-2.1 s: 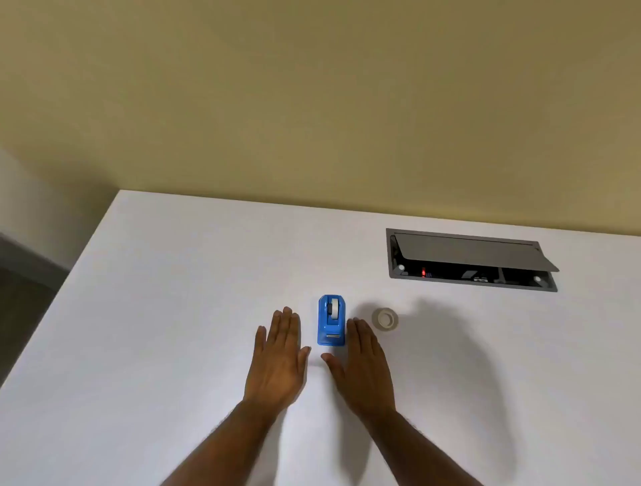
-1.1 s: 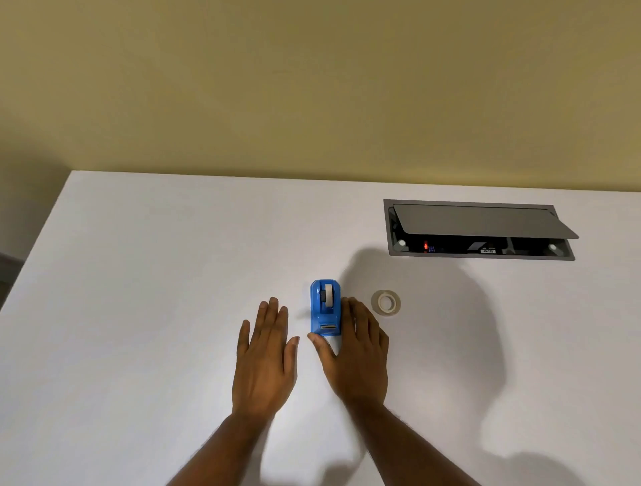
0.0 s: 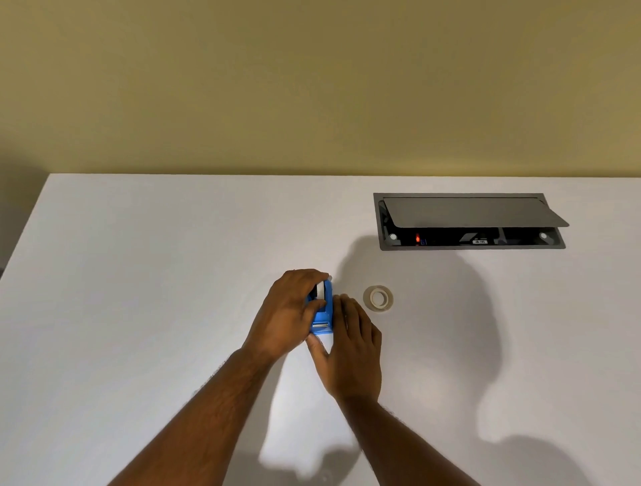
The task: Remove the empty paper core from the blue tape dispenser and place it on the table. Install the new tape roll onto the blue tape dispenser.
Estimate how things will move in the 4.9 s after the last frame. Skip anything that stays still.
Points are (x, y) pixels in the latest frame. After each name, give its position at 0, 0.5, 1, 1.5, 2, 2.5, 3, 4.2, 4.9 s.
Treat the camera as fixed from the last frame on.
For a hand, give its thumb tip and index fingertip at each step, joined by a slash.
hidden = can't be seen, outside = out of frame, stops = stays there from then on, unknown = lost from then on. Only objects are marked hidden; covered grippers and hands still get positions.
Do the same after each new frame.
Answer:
empty white paper tape core: (320, 291) (318, 287) (310, 305) (305, 319) (264, 313) (252, 304) hidden (250, 306) (250, 306)
beige tape roll: (378, 298) (378, 298) (378, 298) (378, 298) (378, 298) (378, 298) (378, 298) (379, 300) (334, 299)
small black spindle: hidden (310, 288) (309, 304) (308, 314) (328, 309) (336, 320) (324, 317) (298, 310) (315, 299)
left hand: (320, 298)/(323, 276) (320, 299)/(319, 271) (322, 316)/(315, 294) (318, 320)/(314, 292) (267, 319)/(252, 282) (256, 313)/(241, 279) (286, 317)/(277, 284) (296, 319)/(305, 302) (309, 309)/(316, 293)
right hand: (306, 333)/(337, 302) (312, 333)/(338, 303) (322, 317)/(327, 303) (312, 316)/(313, 314) (329, 316)/(329, 318) (337, 325)/(339, 323) (327, 321)/(329, 321) (380, 315)/(389, 284) (334, 309)/(332, 286)

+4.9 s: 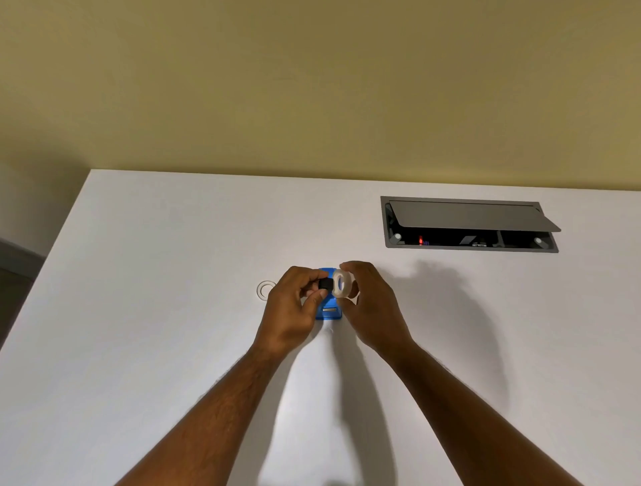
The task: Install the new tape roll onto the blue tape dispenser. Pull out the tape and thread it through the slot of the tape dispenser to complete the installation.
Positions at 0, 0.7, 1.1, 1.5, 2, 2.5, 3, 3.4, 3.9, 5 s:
beige tape roll: (343, 284) (326, 287) (324, 290) (330, 283) stops
left hand: (321, 291)/(327, 277) (314, 288)/(316, 275) (315, 291)/(317, 280) (303, 284)/(304, 272) (310, 286)/(316, 271) (308, 287)/(318, 271) (310, 288)/(323, 269) (310, 293)/(322, 266) (317, 286)/(320, 264) (313, 289)/(321, 265)
right hand: (342, 294)/(341, 272) (318, 297)/(323, 273) (316, 302)/(319, 280) (326, 296)/(326, 265) (325, 289)/(326, 268) (323, 289)/(325, 265) (335, 284)/(333, 280) (332, 292)/(327, 278) (326, 294)/(334, 290) (332, 315)/(328, 312)

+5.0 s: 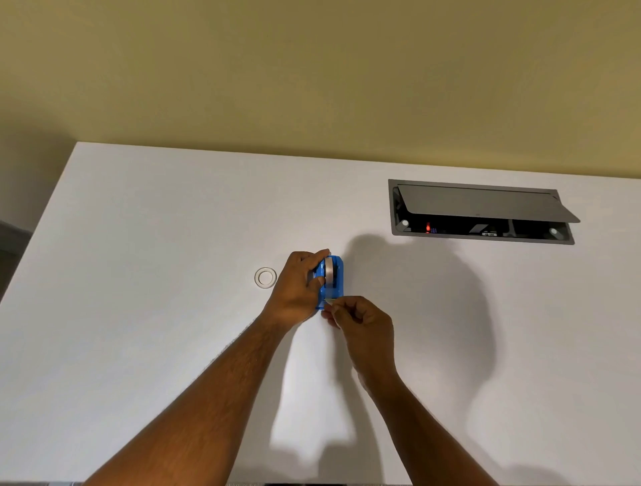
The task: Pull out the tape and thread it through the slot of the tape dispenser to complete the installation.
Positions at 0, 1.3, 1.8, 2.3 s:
right hand: (334, 306)/(331, 303) (333, 308)/(329, 313) (334, 303)/(335, 319) (334, 304)/(342, 317)

